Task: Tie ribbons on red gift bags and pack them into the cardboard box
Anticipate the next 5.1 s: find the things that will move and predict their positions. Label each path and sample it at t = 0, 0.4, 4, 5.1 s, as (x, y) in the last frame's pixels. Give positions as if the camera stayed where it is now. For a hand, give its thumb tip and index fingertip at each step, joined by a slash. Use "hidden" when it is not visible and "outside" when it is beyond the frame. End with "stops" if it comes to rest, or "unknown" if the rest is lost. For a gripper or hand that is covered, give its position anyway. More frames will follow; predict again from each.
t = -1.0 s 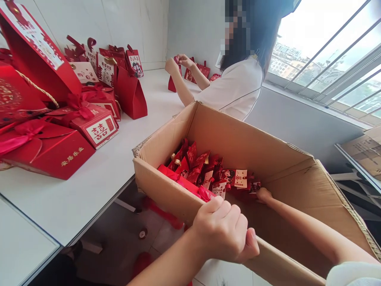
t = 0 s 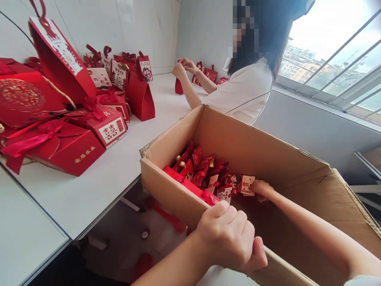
right hand: (244, 184)/(249, 188) (238, 183)/(241, 187) unknown

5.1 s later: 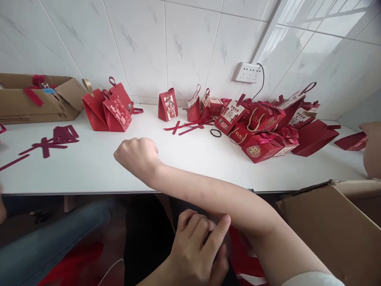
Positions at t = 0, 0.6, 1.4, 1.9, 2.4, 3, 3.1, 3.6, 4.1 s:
left hand: (218, 241)/(228, 219) (203, 198)/(202, 177) unknown
right hand: (139, 154)/(132, 160) (129, 154)/(127, 160) (136, 137)/(135, 143) (139, 136)/(136, 140) stops

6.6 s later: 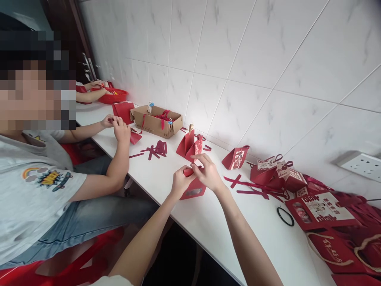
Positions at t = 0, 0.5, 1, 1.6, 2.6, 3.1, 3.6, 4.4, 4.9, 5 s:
red gift bag with oval window and ribbon loop: (193, 185) (200, 187) (235, 201) (243, 210) (265, 206) (268, 208) stops
left hand: (197, 170)/(193, 175) (204, 174)/(201, 176) (236, 189)/(231, 193) (243, 191)/(243, 195) (262, 190)/(260, 196) (263, 190)/(262, 196) (267, 195)/(263, 197) stops
right hand: (193, 162)/(189, 158) (207, 160)/(205, 168) (245, 177)/(241, 183) (252, 193)/(248, 192) (270, 194)/(270, 194) (273, 195)/(271, 194) (273, 192)/(268, 190) (274, 189)/(273, 191) (275, 196)/(272, 193) (275, 196)/(272, 194)

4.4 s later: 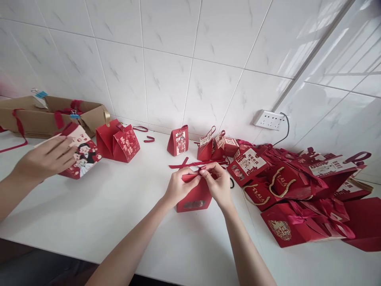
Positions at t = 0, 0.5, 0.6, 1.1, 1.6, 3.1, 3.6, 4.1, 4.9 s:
right hand: (202, 169)/(203, 171) (206, 175)/(203, 173) (206, 175)/(203, 175) (206, 177)/(203, 175) (206, 178)/(204, 178) (203, 176)/(202, 179) stops

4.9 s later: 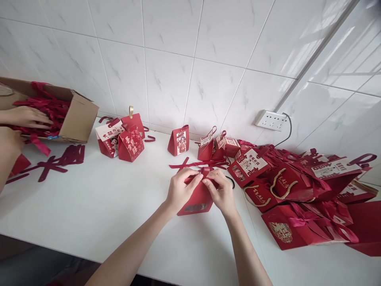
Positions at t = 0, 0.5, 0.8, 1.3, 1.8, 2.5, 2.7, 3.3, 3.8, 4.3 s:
left hand: (200, 175)/(201, 179) (200, 174)/(201, 178) (200, 175)/(201, 178) (203, 179)/(202, 180) (201, 179)/(200, 180) (203, 180)/(201, 180) (203, 180)/(201, 180) (203, 180)/(201, 180) (203, 179)/(200, 181) (174, 148)/(172, 140)

